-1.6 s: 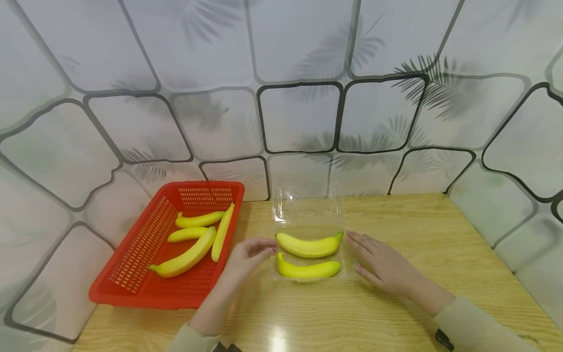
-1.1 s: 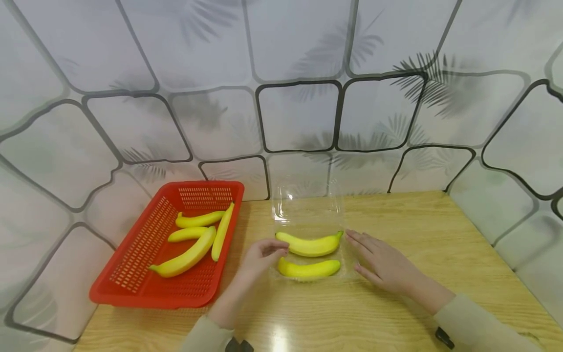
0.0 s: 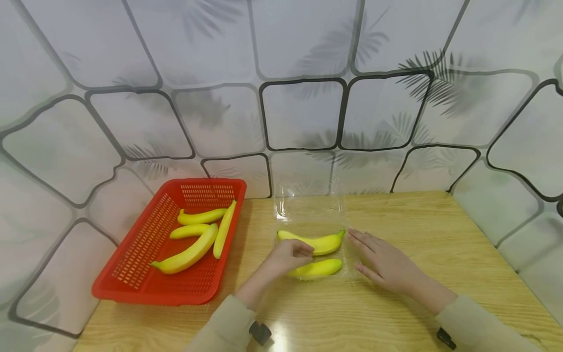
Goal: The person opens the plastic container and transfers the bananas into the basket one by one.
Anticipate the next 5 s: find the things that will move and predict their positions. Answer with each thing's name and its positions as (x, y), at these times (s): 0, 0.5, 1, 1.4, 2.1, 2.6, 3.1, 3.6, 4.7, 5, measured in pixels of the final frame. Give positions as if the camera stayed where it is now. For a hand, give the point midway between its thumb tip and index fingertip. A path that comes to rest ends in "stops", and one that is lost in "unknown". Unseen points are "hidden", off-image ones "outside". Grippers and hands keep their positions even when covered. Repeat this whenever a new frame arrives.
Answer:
yellow banana: (311, 270) (311, 270) (311, 270) (313, 269) (313, 269) (313, 269) (313, 269) (313, 269) (314, 263) (316, 258)
left hand: (313, 256) (313, 262) (313, 268) (313, 269) (314, 271) (315, 271) (314, 271) (314, 271) (316, 262) (317, 259)

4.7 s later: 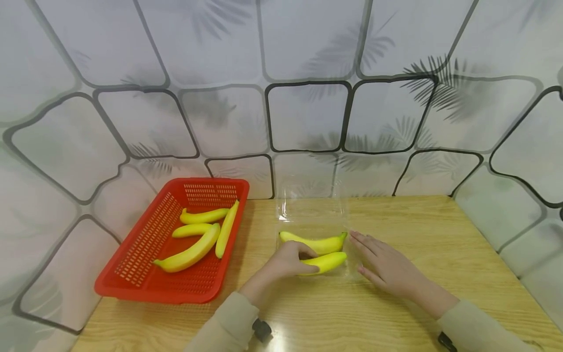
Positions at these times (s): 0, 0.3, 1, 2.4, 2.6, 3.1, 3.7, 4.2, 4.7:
yellow banana: (317, 264) (318, 260) (313, 244) (297, 224) (294, 222) (264, 209) (237, 209) (219, 217) (210, 229)
left hand: (318, 264) (319, 260) (312, 243) (293, 228) (289, 225) (262, 211) (236, 210) (219, 217) (210, 228)

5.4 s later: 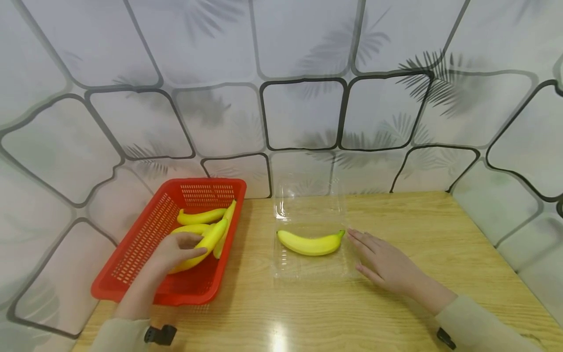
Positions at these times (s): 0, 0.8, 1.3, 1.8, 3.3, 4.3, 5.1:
yellow banana: (203, 246) (186, 279) stops
left hand: (205, 242) (207, 245) (208, 236) (219, 229) (281, 234) (305, 236) (312, 240)

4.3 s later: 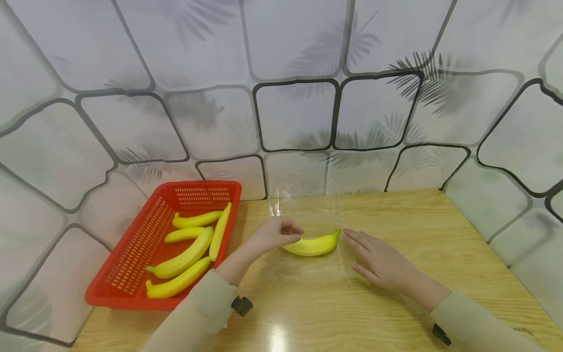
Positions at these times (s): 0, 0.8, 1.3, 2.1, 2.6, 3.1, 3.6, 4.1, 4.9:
left hand: (301, 236) (308, 240) (304, 235) (305, 247) (304, 249) (304, 250) (305, 249) (307, 246) (306, 242)

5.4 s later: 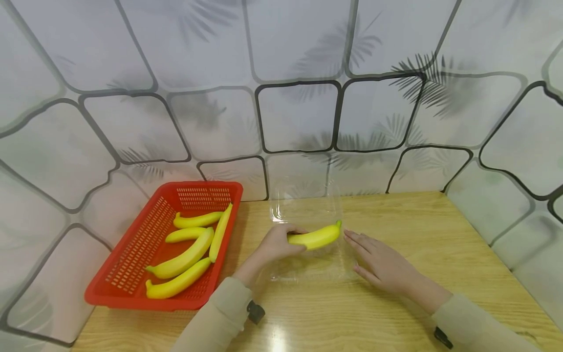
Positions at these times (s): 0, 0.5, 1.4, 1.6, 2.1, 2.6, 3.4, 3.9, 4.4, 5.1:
yellow banana with green stem: (311, 239) (311, 237) (312, 233) (308, 232) (298, 228) (275, 222) (240, 219) (215, 221) (201, 225) (195, 242)
left hand: (307, 241) (306, 239) (307, 236) (303, 234) (291, 229) (268, 224) (236, 220) (213, 222) (198, 228) (194, 241)

